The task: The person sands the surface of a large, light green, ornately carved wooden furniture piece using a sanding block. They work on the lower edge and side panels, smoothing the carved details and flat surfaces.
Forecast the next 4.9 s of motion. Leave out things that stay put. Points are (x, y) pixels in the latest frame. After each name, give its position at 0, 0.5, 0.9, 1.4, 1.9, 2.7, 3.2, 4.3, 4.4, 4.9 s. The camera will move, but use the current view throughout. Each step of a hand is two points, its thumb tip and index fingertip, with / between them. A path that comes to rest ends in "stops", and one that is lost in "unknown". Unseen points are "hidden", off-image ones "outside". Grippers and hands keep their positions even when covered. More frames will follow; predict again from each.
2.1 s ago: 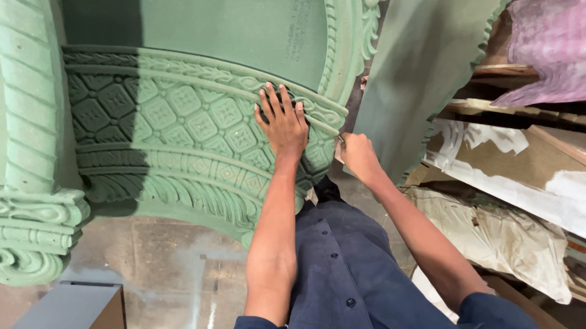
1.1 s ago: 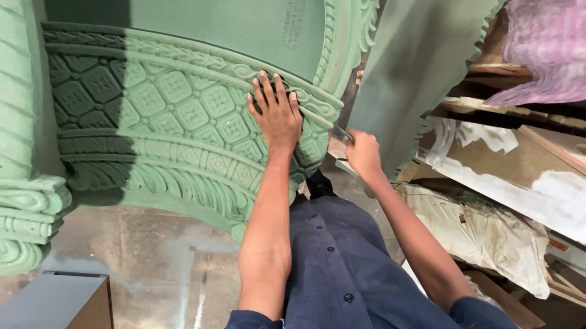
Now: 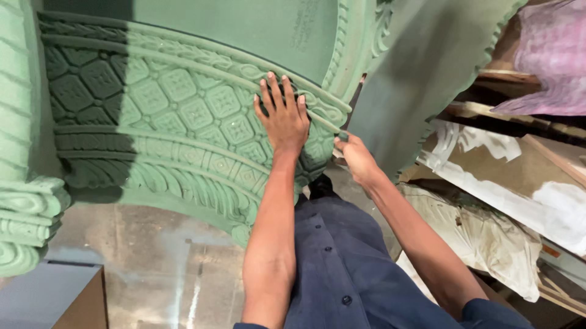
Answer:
small green sanding block: (342, 137) (344, 134) (350, 121) (349, 128) (345, 125) (348, 124) (350, 122) (363, 110) (361, 110) (358, 117)
right hand: (332, 136)/(327, 134) (337, 137)/(338, 116) (364, 112)/(349, 107) (369, 118)/(353, 115) (353, 107)/(337, 102) (336, 141)/(333, 116) (343, 130)/(343, 118) (367, 111)/(370, 93) (367, 108)/(366, 92) (364, 113)/(360, 104)

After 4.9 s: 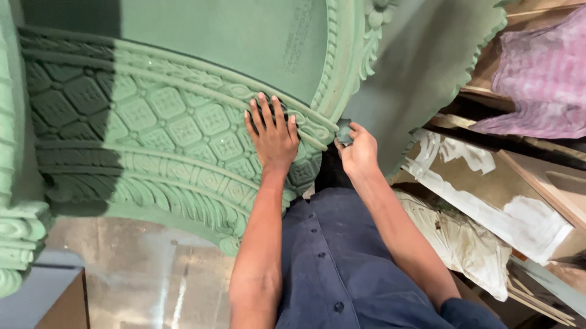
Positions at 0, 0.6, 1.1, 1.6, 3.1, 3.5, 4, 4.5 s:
small green sanding block: (344, 133) (359, 135) (339, 130) (331, 131) (330, 125) (330, 124) (339, 106) (340, 112)
left hand: (291, 115)/(273, 95) (291, 112)/(273, 92) (291, 114)/(273, 94) (290, 116)/(271, 96) (326, 98)/(323, 75) (324, 96)/(321, 73) stops
right hand: (350, 129)/(347, 119) (367, 152)/(363, 128) (360, 110)/(337, 115) (327, 143)/(326, 122) (334, 134)/(325, 123) (336, 130)/(331, 124) (336, 107)/(330, 98) (359, 94)/(327, 96)

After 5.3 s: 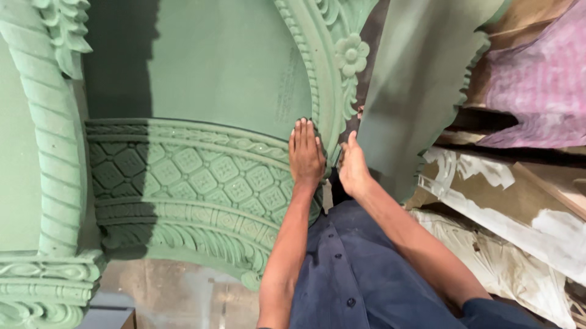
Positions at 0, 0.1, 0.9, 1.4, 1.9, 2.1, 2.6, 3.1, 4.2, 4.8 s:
small green sanding block: (341, 157) (340, 158) (334, 160) (336, 147) (334, 154) (337, 152) (342, 143) (342, 141) (349, 129) (348, 133)
right hand: (350, 132)/(337, 142) (350, 131)/(338, 140) (323, 156)/(328, 136) (331, 150)/(329, 130) (334, 145)/(335, 132) (334, 134)/(325, 130) (365, 113)/(328, 121) (341, 138)/(346, 126) (349, 134)/(347, 126) (340, 141)/(337, 126)

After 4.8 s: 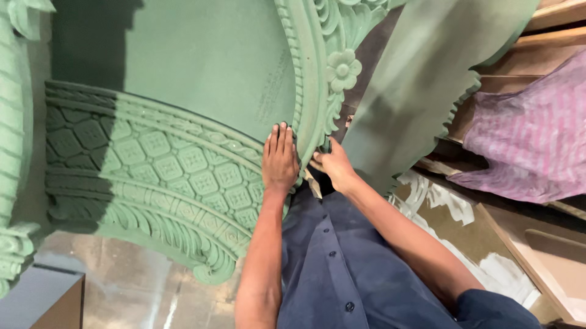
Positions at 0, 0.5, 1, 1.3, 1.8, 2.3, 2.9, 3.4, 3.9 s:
small green sanding block: (325, 146) (327, 144) (326, 145) (326, 147) (324, 145) (322, 148) (318, 156) (316, 157) (349, 146)
right hand: (316, 153)/(316, 137) (322, 151)/(317, 143) (321, 149)/(323, 140) (325, 149)/(323, 142) (319, 150)/(322, 140) (315, 157)/(310, 143) (311, 165)/(305, 145) (312, 158)/(301, 143) (352, 153)/(345, 144)

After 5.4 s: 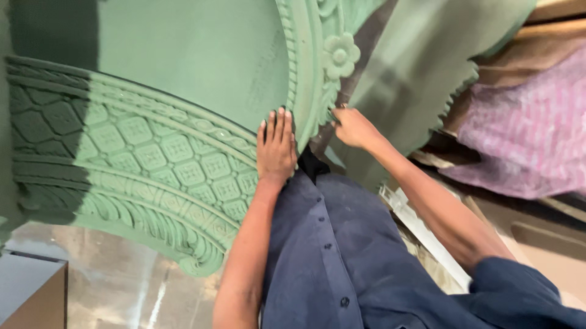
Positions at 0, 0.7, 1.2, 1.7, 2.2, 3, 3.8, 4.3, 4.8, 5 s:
small green sanding block: (334, 117) (336, 119) (335, 118) (337, 117) (333, 116) (364, 117) (354, 130) (322, 131) (342, 123) (339, 118)
left hand: (293, 136)/(290, 113) (293, 137)/(288, 114) (292, 136)/(286, 112) (293, 136)/(288, 112) (291, 135)/(287, 111) (292, 134)/(288, 111) (298, 136)/(286, 112) (318, 140)/(328, 116) (347, 122)/(340, 115) (345, 112)/(333, 111)
right hand: (339, 126)/(339, 120) (333, 132)/(334, 112) (335, 131)/(331, 111) (348, 126)/(333, 113) (338, 125)/(330, 109) (370, 122)/(358, 110) (367, 129)/(362, 120) (336, 124)/(331, 123) (306, 62)/(299, 57) (321, 74)/(308, 66)

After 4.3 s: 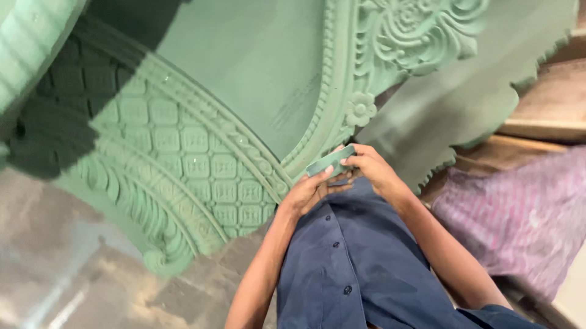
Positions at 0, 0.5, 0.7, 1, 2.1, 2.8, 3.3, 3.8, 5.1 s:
left hand: (328, 168)/(339, 152) (346, 164)/(340, 157) (346, 155)/(335, 152) (341, 155)/(332, 151) (345, 159)/(328, 153) (342, 159)/(330, 161) (344, 161)/(333, 154) (351, 156)/(337, 144) (318, 173)/(312, 161)
right hand: (343, 160)/(338, 159) (333, 103)/(328, 98) (341, 117)/(333, 107) (339, 120)/(330, 106) stops

